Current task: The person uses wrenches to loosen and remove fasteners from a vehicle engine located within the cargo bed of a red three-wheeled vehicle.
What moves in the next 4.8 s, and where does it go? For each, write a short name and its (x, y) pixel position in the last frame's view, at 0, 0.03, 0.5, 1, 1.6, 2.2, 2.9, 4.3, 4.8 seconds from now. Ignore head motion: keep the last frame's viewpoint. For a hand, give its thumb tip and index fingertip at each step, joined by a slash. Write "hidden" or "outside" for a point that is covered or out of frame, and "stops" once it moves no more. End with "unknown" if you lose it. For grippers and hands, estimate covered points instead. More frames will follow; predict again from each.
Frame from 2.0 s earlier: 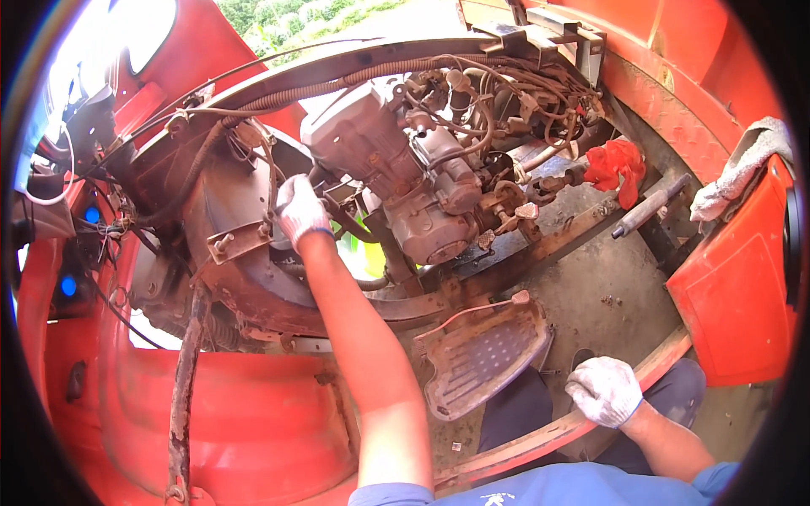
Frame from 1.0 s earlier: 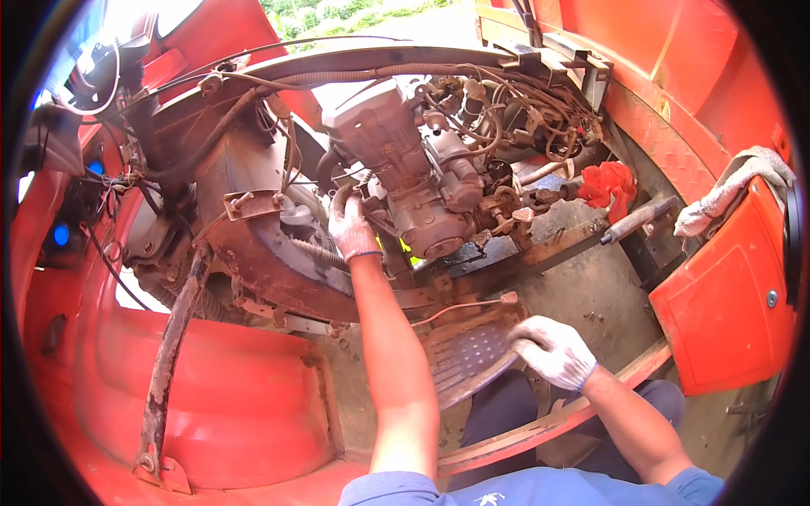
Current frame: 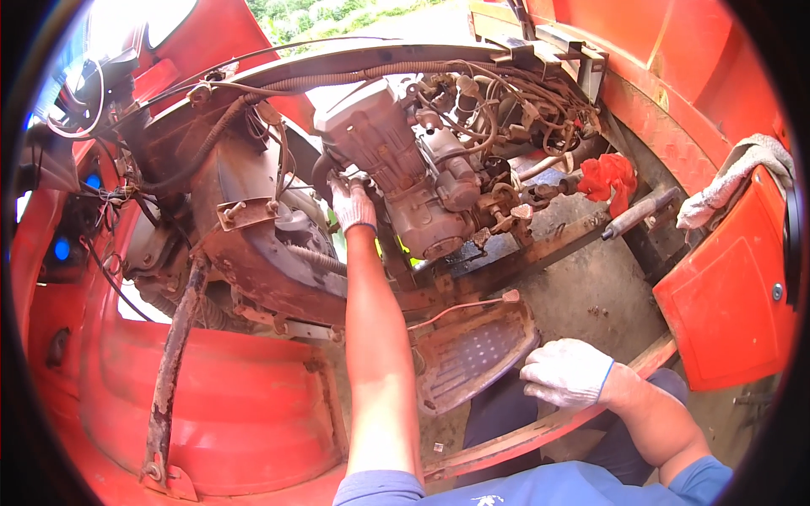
left hand: (363, 176)/(346, 166) (353, 179)/(334, 168) (350, 187)/(351, 185) (340, 193)/(338, 197) (365, 184)/(345, 177) (347, 184)/(349, 188) (348, 194)/(348, 199) (361, 193)/(348, 187) (358, 195)/(350, 192)
right hand: (537, 388)/(539, 375) (536, 389)/(538, 376) (531, 376)/(534, 366) (534, 382)/(539, 373) (528, 386)/(533, 377) (529, 374)/(535, 365) (527, 371)/(534, 363) (523, 380)/(530, 370) (518, 385)/(525, 374)

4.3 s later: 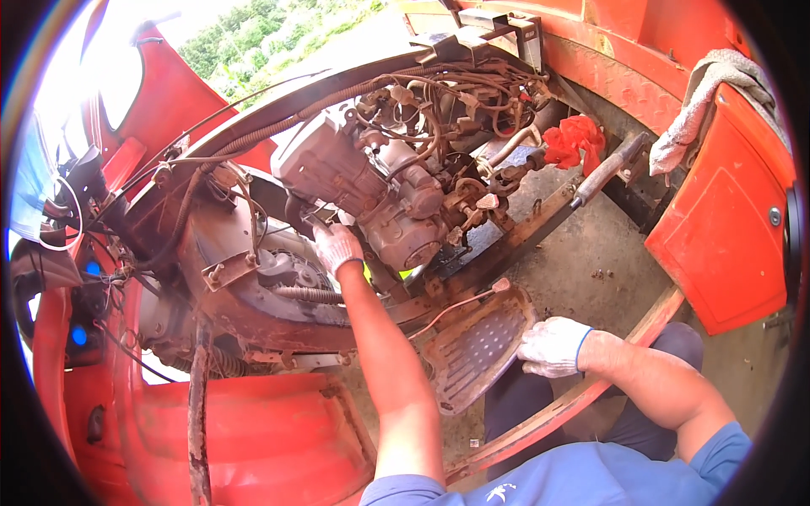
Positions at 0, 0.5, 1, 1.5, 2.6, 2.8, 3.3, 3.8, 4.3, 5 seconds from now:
silver combination wrench: (316, 223) (310, 230) (301, 219) (300, 218) (311, 229) (297, 225) (296, 227) (305, 231) (311, 226) (295, 233)
left hand: (328, 227)/(315, 224) (325, 230)/(318, 229) (297, 214)/(296, 228) (302, 224)/(308, 223) (327, 223)/(313, 221) (311, 225)/(313, 234) (311, 235)/(319, 234) (323, 235)/(310, 224) (331, 222)/(305, 216) (289, 219)/(293, 219)

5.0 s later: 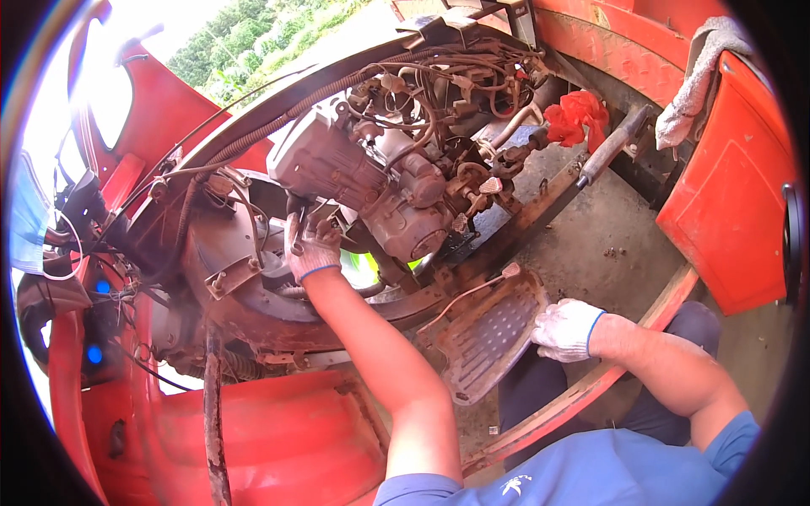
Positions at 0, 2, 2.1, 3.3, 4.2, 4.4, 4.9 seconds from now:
silver combination wrench: (300, 230) (307, 234) (312, 234) (307, 225) (313, 217) (314, 215) (289, 221)
left hand: (293, 216)/(297, 216) (302, 228)/(306, 223) (309, 227)/(312, 223) (318, 226)/(311, 226) (304, 224)/(296, 232) (302, 233)/(301, 230) (292, 216)/(293, 211)
right hand: (544, 352)/(550, 339) (538, 362)/(543, 350) (540, 361)/(545, 349) (543, 359)/(549, 347) (544, 380)/(547, 371) (547, 393)/(552, 384) (540, 403)/(545, 389)

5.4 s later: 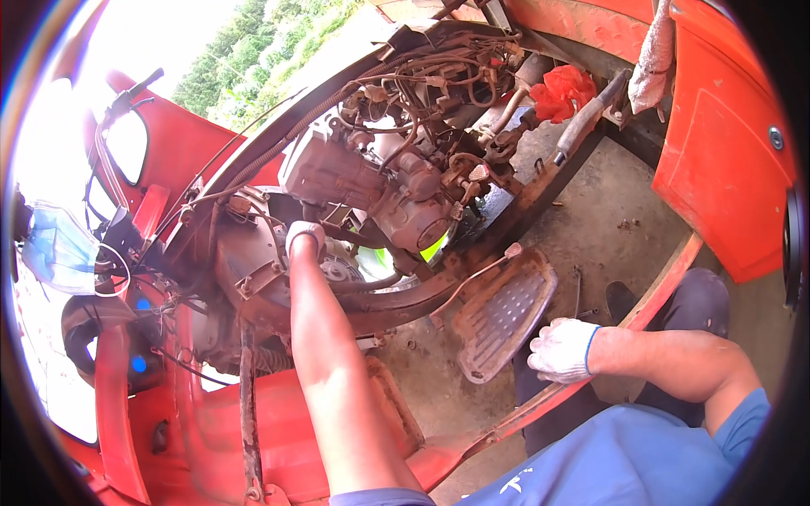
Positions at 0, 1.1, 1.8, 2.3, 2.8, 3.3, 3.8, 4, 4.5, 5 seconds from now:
silver combination wrench: hidden hidden hidden hidden hidden hidden (357, 241) (334, 243) hidden hidden
left hand: (318, 229)/(325, 231) (327, 229)/(327, 233) (320, 231)/(327, 236) (322, 228)/(328, 233) (325, 220)/(322, 217) (315, 242)/(314, 242) (212, 230)/(201, 228) (218, 244)/(211, 241) (226, 247)/(218, 242) (231, 224)/(223, 222)
right hand: (546, 375)/(551, 362) (546, 376)/(553, 363) (545, 377)/(551, 363) (545, 371)/(552, 360) (543, 364)/(549, 354) (520, 355)/(518, 344) (371, 258)/(369, 262) (335, 239)/(335, 237) (316, 217)/(318, 222) (324, 204)/(332, 208)

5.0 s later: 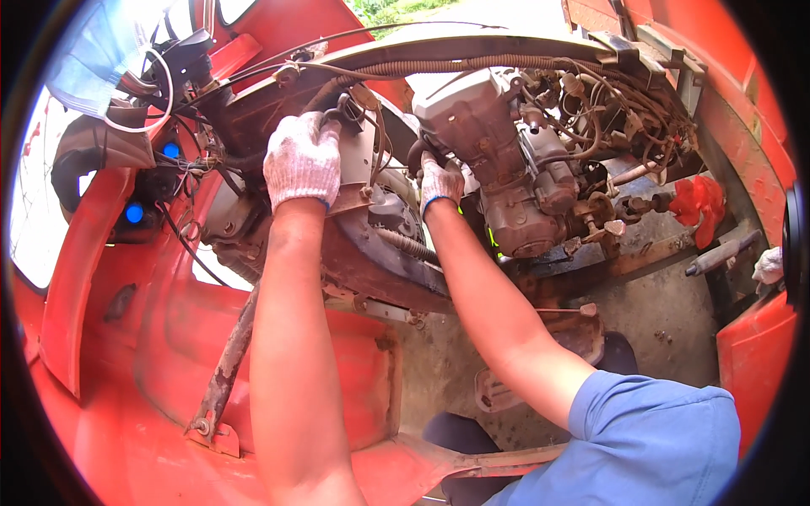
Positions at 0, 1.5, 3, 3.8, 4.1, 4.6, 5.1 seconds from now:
silver combination wrench: hidden (441, 227) (439, 197) (413, 183) (403, 178) (412, 203) (440, 222)
left hand: (338, 118)/(326, 110) (347, 134)/(331, 138) stops
right hand: (430, 152)/(433, 160) (426, 175)/(423, 178) (436, 171)/(429, 176) (413, 158)/(414, 156) (409, 157)/(402, 156) (425, 175)/(420, 177) (425, 174)/(419, 177)

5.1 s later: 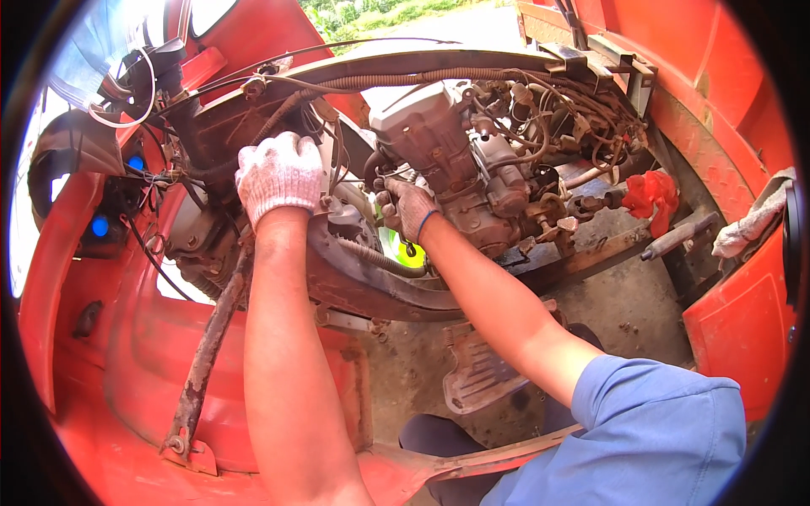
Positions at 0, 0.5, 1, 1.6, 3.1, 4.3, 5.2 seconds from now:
silver combination wrench: (401, 228) (388, 206) (349, 187) (393, 213) (353, 209) (341, 189) (386, 216)
right hand: (386, 182)/(381, 185) (385, 169)/(382, 167) (365, 175)/(352, 167) (393, 180)/(389, 183) (360, 180)/(359, 182) (363, 174)/(348, 170) (397, 183)/(392, 190)

